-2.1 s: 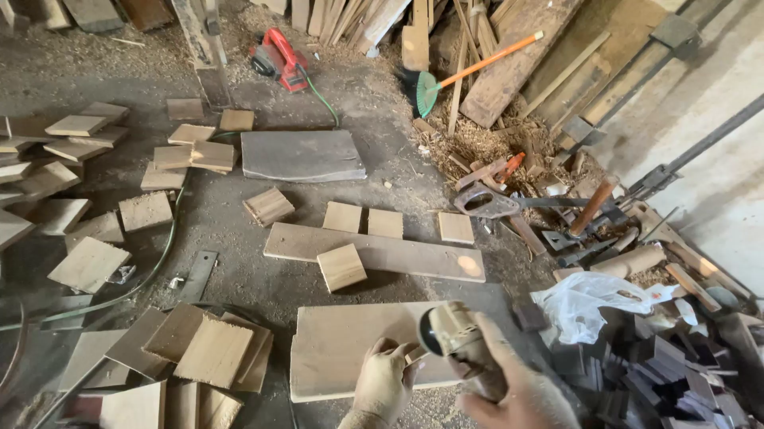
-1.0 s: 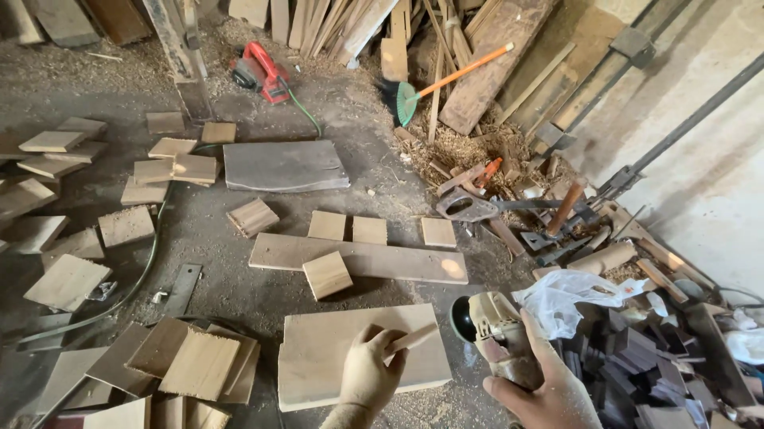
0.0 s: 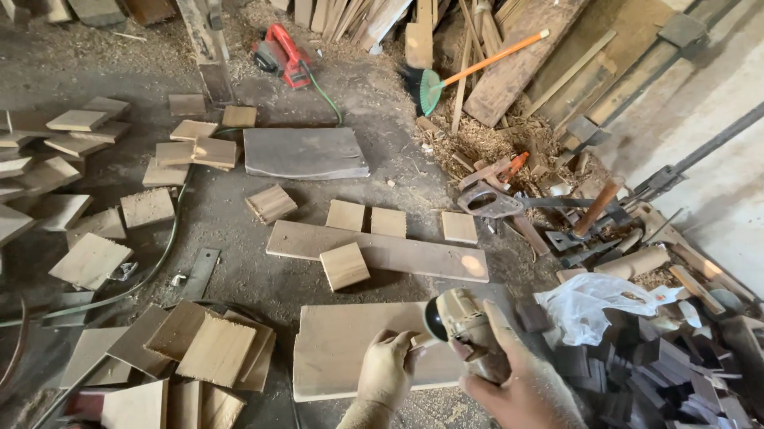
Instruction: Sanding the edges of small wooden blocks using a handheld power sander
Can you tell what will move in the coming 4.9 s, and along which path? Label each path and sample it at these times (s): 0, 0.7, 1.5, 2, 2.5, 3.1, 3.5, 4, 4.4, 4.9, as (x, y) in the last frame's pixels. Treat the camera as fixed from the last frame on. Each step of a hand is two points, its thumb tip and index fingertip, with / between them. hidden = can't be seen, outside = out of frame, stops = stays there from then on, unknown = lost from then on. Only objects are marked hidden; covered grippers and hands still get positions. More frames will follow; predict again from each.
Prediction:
handheld disc sander: (468, 331) (473, 334) (453, 343) (505, 333) (514, 346) (520, 349) (527, 354) (525, 357) (477, 338) (460, 333)
small square wooden block: (421, 341) (424, 343) (413, 355) (435, 345) (435, 347) (429, 340) (433, 342) (418, 348) (425, 345) (422, 344)
left hand: (416, 349)/(419, 337) (417, 350)/(418, 340) (416, 351)/(421, 347) (421, 354)/(427, 341) (423, 358)/(432, 343) (419, 351)/(435, 331) (428, 358)/(422, 344) (397, 363)/(413, 349) (415, 376)/(417, 352) (436, 410)/(418, 365)
right hand: (470, 387)/(489, 304) (470, 393)/(493, 301) (456, 402)/(470, 319) (501, 386)/(532, 306) (507, 400)/(538, 327) (509, 405)/(545, 331) (520, 409)/(553, 336) (516, 410)/(556, 337) (465, 386)/(505, 320) (459, 379)/(482, 315)

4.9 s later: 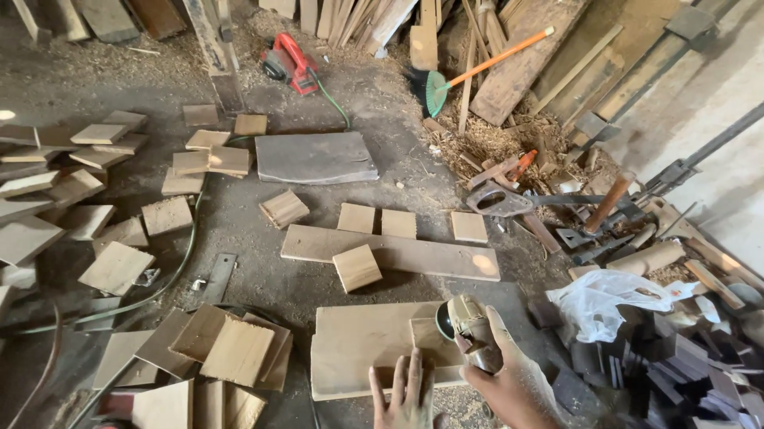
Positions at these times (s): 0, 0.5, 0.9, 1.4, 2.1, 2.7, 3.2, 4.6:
handheld disc sander: (472, 330) (437, 331) (461, 328) (447, 325) (439, 329) (445, 339) (468, 345) (476, 368)
left hand: (451, 407)/(431, 363) (451, 404)/(431, 366) (450, 411)/(431, 361) (448, 411)/(430, 366) (424, 386)/(425, 367) (422, 382)/(425, 371) (422, 387)/(424, 373) (423, 338)/(428, 316)
right hand: (472, 375)/(494, 312) (442, 373)/(461, 305) (461, 370)/(484, 300) (447, 367)/(468, 294) (437, 372)/(460, 300) (448, 388)/(466, 313) (468, 395)/(487, 322) (475, 416)/(478, 335)

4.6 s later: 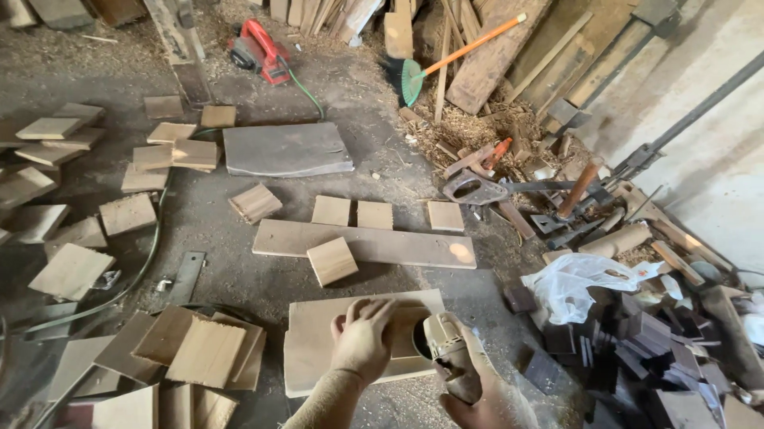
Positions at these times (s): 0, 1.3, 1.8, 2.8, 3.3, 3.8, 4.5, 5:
handheld disc sander: (449, 352) (512, 351) (506, 350) (465, 315) (464, 317) (446, 317) (405, 312) (441, 314)
small square wooden block: (406, 332) (424, 328) (411, 323) (409, 313) (409, 325) (408, 328) (391, 327) (403, 318)
left hand: (397, 325)/(402, 303) (434, 353)/(414, 301) (408, 330)/(389, 279) (434, 379)/(421, 333) (436, 385)/(414, 334) (432, 393)/(411, 347) (403, 363)/(398, 345) (406, 373)/(410, 349)
right hand: (448, 399)/(450, 320) (499, 396)/(531, 336) (490, 397)/(529, 336) (458, 361)/(491, 300) (457, 362)/(489, 300) (437, 351)/(466, 298) (409, 358)/(424, 289) (438, 357)/(460, 290)

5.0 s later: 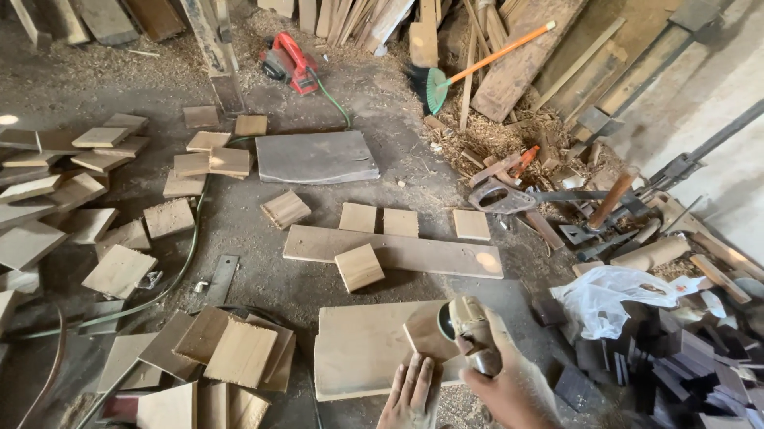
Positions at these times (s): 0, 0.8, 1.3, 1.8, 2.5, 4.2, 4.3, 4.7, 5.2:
handheld disc sander: (473, 332) (460, 333) (444, 334) (452, 343) (455, 346) (648, 397) (648, 390) (610, 387) (545, 370)
left hand: (435, 390)/(439, 366) (459, 416)/(437, 368) (458, 411)/(436, 372) (430, 396)/(435, 375) (431, 402)/(434, 381) unknown
right hand: (471, 377)/(493, 308) (463, 379)/(479, 307) (444, 377)/(468, 305) (456, 394)/(470, 316) (459, 397)/(473, 323) outside/(677, 365) outside/(674, 359) outside/(622, 363) (532, 427)/(566, 351)

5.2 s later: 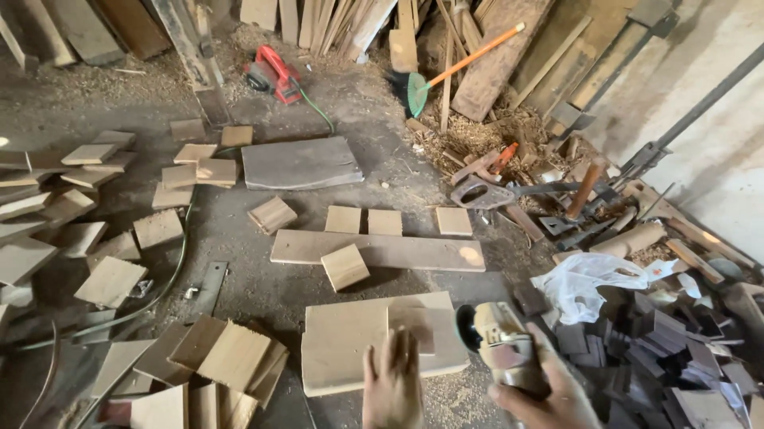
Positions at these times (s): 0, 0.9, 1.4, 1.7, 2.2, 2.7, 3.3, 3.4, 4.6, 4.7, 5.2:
handheld disc sander: (505, 346) (419, 314) (398, 314) (421, 313) (399, 317) (464, 318) (495, 342) (494, 343) (427, 333) (426, 335) (417, 338)
small square wooden block: (411, 329) (399, 328) (392, 334) (398, 331) (392, 335) (398, 329) (400, 328) (403, 334) (397, 335) stops
left hand: (416, 373)/(411, 333) (435, 391)/(414, 355) (439, 401)/(416, 353) (432, 399)/(411, 354) (411, 384)/(413, 358) (418, 381)/(403, 345) (394, 320)/(387, 328) (384, 323)/(379, 325) (408, 403)/(394, 358) (404, 400)/(395, 357) (400, 404)/(399, 364)
right hand: (493, 398)/(525, 328) (420, 356)/(435, 295) (402, 354)/(415, 287) (425, 352)/(436, 292) (404, 354)/(418, 286) (454, 358)/(485, 301) (484, 388)/(516, 330) (483, 389)/(516, 330) (433, 382)/(446, 314) (431, 383)/(444, 312) (424, 384)/(434, 310)

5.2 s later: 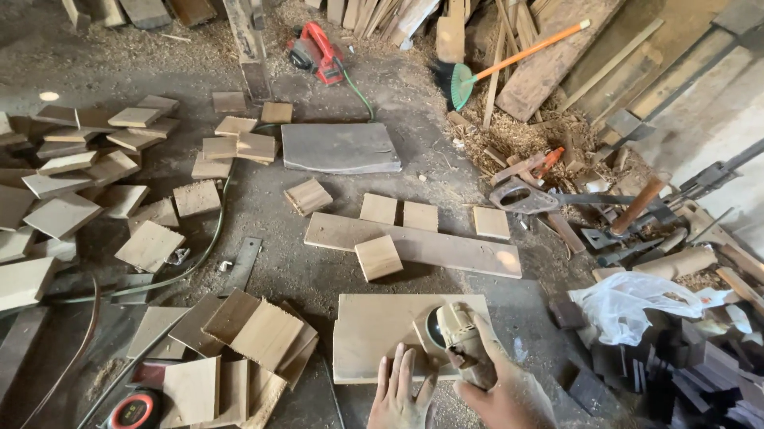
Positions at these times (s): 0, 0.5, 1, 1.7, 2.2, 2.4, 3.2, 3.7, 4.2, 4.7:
handheld disc sander: (462, 341) (457, 335) (454, 333) (452, 327) (451, 321) (432, 324) (444, 312) (438, 332) (446, 338) (455, 336)
small square wooden block: (433, 337) (429, 333) (427, 333) (426, 338) (426, 336) (419, 340) (423, 335) (418, 340) (415, 331) (420, 328)
left hand: (432, 402)/(437, 363) (428, 396)/(437, 361) (425, 393)/(436, 366) (425, 390)/(436, 366) (424, 385)/(437, 363) (425, 388)/(429, 367) (424, 387)/(437, 362) (420, 382)/(426, 365) stops
right hand: (466, 389)/(483, 315) (462, 386)/(477, 310) (459, 385)/(472, 312) (456, 375)/(469, 302) (451, 364)/(470, 294) (439, 369)/(452, 297) (448, 354)/(464, 284) (448, 383)/(454, 309) (456, 391)/(464, 315) (464, 386)/(473, 311)

